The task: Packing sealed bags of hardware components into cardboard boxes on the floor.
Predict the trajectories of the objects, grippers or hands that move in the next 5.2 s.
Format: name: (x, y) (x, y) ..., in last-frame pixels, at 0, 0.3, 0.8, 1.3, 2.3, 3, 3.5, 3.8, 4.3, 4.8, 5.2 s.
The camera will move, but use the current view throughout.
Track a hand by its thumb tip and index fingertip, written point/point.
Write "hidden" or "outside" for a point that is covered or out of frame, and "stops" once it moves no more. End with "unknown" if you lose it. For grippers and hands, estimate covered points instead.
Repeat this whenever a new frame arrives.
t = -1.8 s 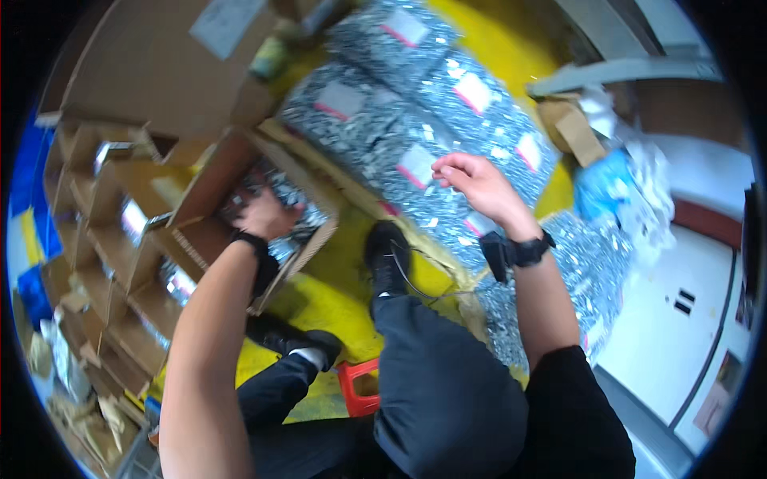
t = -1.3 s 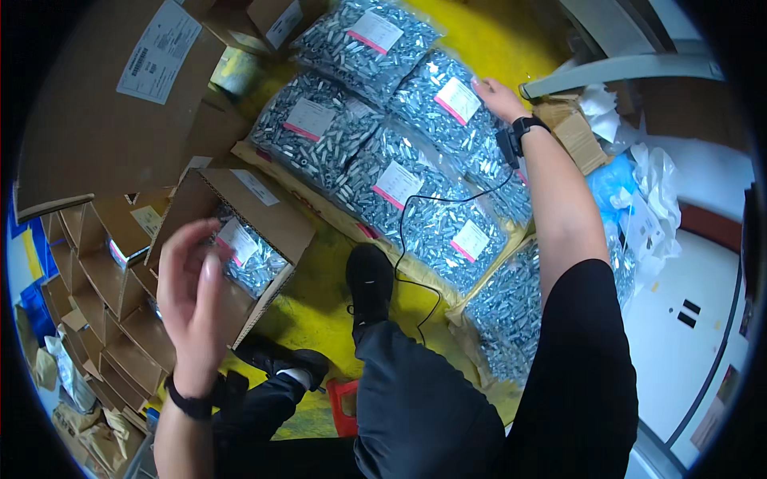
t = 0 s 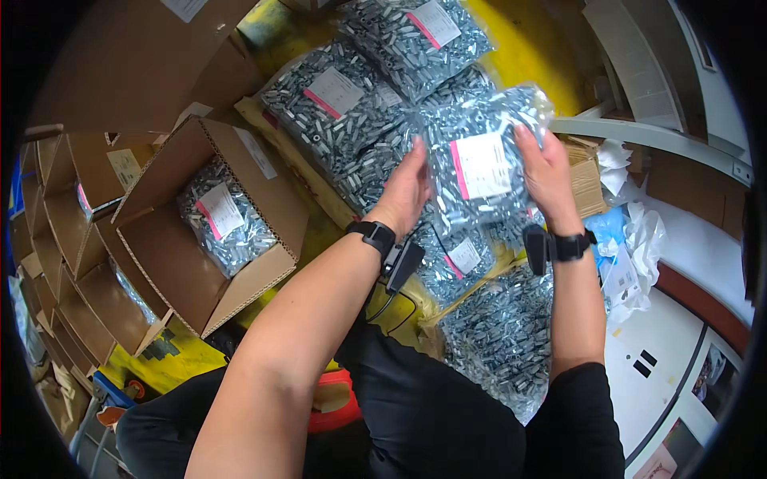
clear bag of metal parts: (479, 162) (470, 231) (215, 284) (234, 208) (233, 241) stops
empty labelled cardboard box: (126, 60) (126, 60) (126, 60) (126, 60) (126, 60) hidden (570, 132) (551, 141) (517, 121) hidden (93, 436)
empty labelled cardboard box: hidden hidden hidden hidden hidden hidden hidden outside hidden outside (191, 422)
left hand: (422, 142)/(438, 147) (416, 202)/(434, 175) (182, 258)/(198, 241) (227, 219)/(223, 207) (179, 247)/(171, 240) (174, 95)/(182, 105) (120, 74)/(88, 75) (180, 3)/(167, 7) unknown
right hand: (514, 134)/(504, 131) (550, 194)/(517, 174) (236, 236)/(215, 214) (242, 199)/(260, 161) (284, 154)/(299, 104) unknown

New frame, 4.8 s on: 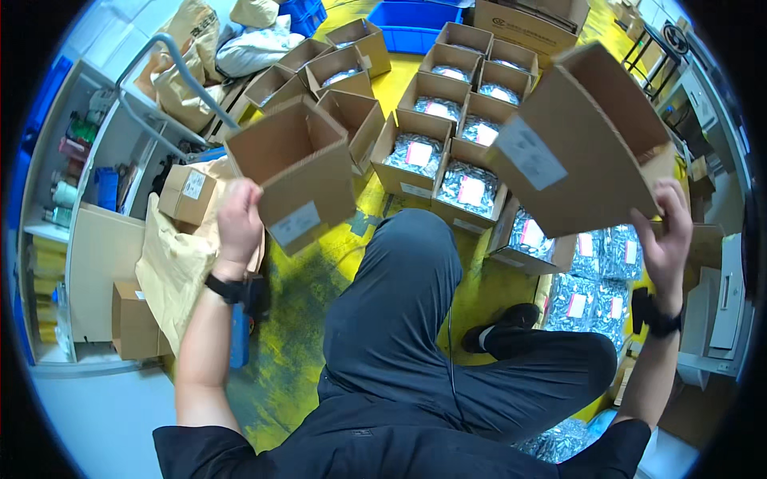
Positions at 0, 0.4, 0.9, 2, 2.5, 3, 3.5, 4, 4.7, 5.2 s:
empty labelled cardboard box: (584, 141) (423, 128) (339, 189) (352, 205) (378, 190) stops
empty labelled cardboard box: (291, 171) (296, 243) (316, 219) stops
empty labelled cardboard box: (555, 152) (555, 152) (555, 152) (555, 152) (555, 152) (555, 152) (555, 152) (537, 146) (493, 88) (357, 108)
left hand: (255, 193)/(253, 198) (282, 276)/(276, 279) (298, 220)/(310, 218) (302, 194)/(296, 189) outside (122, 78)/(150, 57) (505, 188)/(493, 190) (510, 249)/(496, 251) (428, 93)/(429, 97) (307, 92)/(305, 98)
right hand: (637, 214)/(649, 206) (488, 171)/(496, 150) (406, 202)/(396, 200) (430, 302)/(421, 306) (542, 260)/(526, 252) (608, 261)/(606, 249) (622, 292)/(620, 286) (552, 175)/(551, 188) (580, 155)/(575, 149) (532, 287)/(507, 290)

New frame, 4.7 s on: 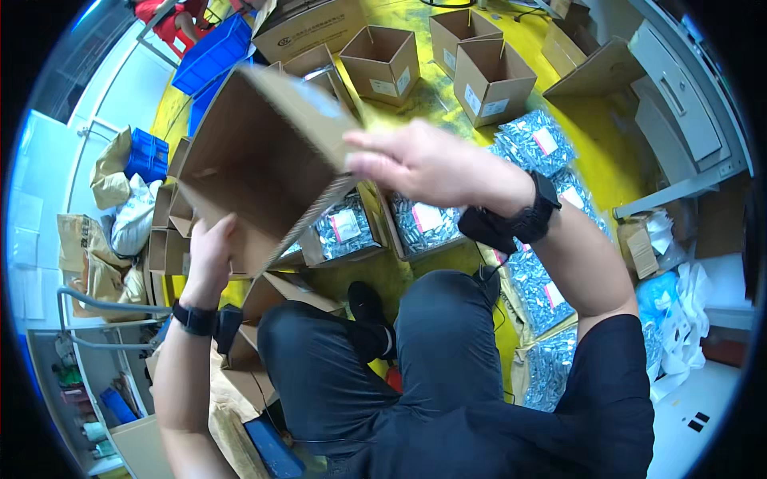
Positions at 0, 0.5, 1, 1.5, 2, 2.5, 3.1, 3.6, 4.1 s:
clear bag of metal parts: (427, 222) (427, 222) (417, 189) (383, 110) stops
open cardboard box with bags: (425, 225) (425, 225) (413, 187) (380, 109) (391, 113) stops
empty labelled cardboard box: (266, 162) (222, 238) (239, 225) stops
empty labelled cardboard box: (380, 63) (380, 63) (380, 63) (380, 63) (380, 63) (367, 56) (284, 76) (279, 134) (279, 134)
open labelled cardboard box: (461, 34) (461, 34) (461, 34) (461, 34) (461, 34) (461, 34) (461, 34) (461, 34) (437, 43)
left hand: (233, 212)/(239, 210) (176, 267)/(182, 267) (259, 329)/(256, 310) (264, 332)/(264, 323) (261, 328)/(268, 321) (271, 337)/(275, 334) (284, 340)/(283, 324) (275, 327)/(277, 317) (267, 328)/(267, 322)
right hand: (380, 156)/(381, 145) (476, 264)/(460, 277) (459, 225)/(426, 226) (416, 128)/(397, 143) (432, 72)/(436, 70) (399, 56)/(411, 59) (343, 51)/(354, 40) (433, 72)/(436, 60) (461, 56)/(472, 48)

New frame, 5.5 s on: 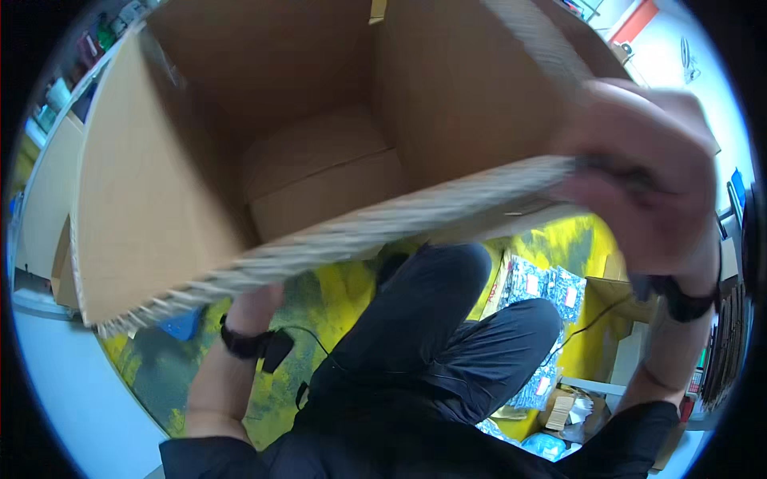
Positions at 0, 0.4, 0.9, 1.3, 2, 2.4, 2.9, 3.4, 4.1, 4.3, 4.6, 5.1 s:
empty labelled cardboard box: (312, 156) (217, 180) (258, 188) stops
open labelled cardboard box: (575, 42) (346, 136) (363, 177) (380, 171) (479, 161) (612, 206) (499, 242) (492, 255) (483, 255) stops
clear bag of metal parts: (573, 288) (573, 288) (573, 288) (573, 288) (573, 288) (573, 288) (573, 288) (573, 288) (559, 282) (551, 283) (536, 294) (527, 311)
left hand: (267, 251)/(275, 225) (212, 245)/(213, 233) (165, 211)/(175, 190) (363, 207)/(357, 175) (369, 214)/(385, 184) (590, 226)/(594, 217) (482, 263)/(479, 256) (476, 289)/(469, 275) (547, 277)/(535, 280) (545, 275)/(532, 267) (536, 271)/(517, 276) (530, 287)/(521, 293)
right hand: (595, 175)/(596, 161) (290, 218)/(299, 199) (397, 230)/(382, 193) (611, 316)/(612, 288) (599, 346)/(599, 334) (620, 331)/(617, 321) (586, 338)/(577, 334) (548, 306)/(544, 305) (557, 299)/(553, 305) (550, 298)/(547, 300) (540, 306)/(534, 305) (540, 322)/(540, 320)

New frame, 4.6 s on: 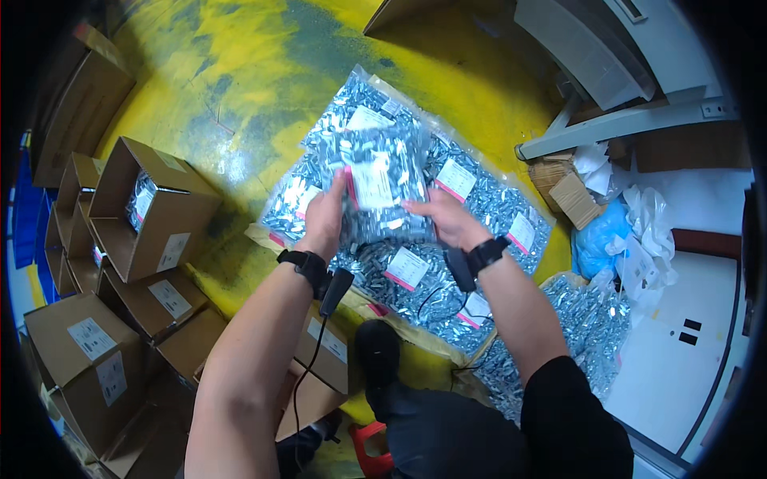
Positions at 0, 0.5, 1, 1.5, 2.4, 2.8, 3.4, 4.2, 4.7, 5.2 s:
clear bag of metal parts: (379, 184) (403, 224) (343, 376) (285, 352) (306, 337) (281, 367) (281, 367) (281, 367) (281, 367) hidden
clear bag of metal parts: (363, 110) (363, 110) (363, 110) (363, 110) (363, 110) (369, 127) (362, 160) (407, 260) (445, 321) (290, 432)
left hand: (334, 176)/(337, 193) (361, 204)/(368, 208) (290, 406)/(310, 351) (255, 357)/(282, 342) (291, 334)/(300, 341) (337, 338)/(345, 349) (328, 180)/(330, 194) (379, 243)/(359, 253) (400, 311)/(393, 290) (268, 410)/(290, 390)
right hand: (403, 197)/(396, 196) (433, 210)/(428, 185) (411, 377)/(365, 279) (289, 356)/(297, 326) (416, 193)/(412, 189) (399, 111)/(420, 102) (386, 178)/(386, 178) (437, 249)/(427, 241) (492, 304)/(481, 261) (308, 415)/(285, 380)

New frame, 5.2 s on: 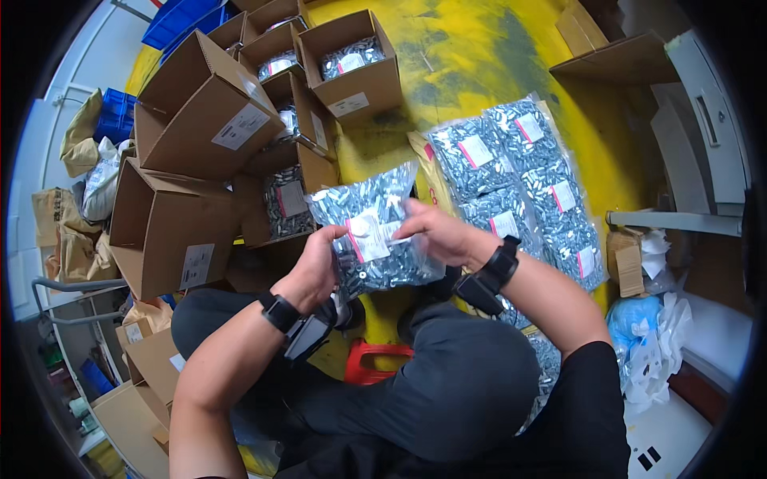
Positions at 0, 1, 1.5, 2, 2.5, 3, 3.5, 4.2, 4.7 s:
clear bag of metal parts: (374, 234) (383, 230) (367, 215) (367, 215) (367, 215) (367, 215) hidden hidden hidden
clear bag of metal parts: (470, 154) (470, 154) (462, 150) (450, 155) (457, 158) (468, 216) (370, 240) (377, 231) (391, 246)
left hand: (349, 224)/(372, 227) (381, 230)/(373, 238) (360, 213)/(355, 214) (431, 152)/(423, 175) (446, 141)/(435, 154) (430, 186)/(445, 186) (340, 220)/(353, 222) (372, 220)/(350, 197) (384, 228)/(369, 208)
right hand: (393, 235)/(379, 214) (462, 193)/(441, 196) (501, 161)/(510, 154) (478, 156)/(489, 162) (486, 151)/(485, 144) (503, 202)/(485, 195) (380, 221)/(367, 224) (379, 217)/(388, 203) (375, 212)/(374, 217)

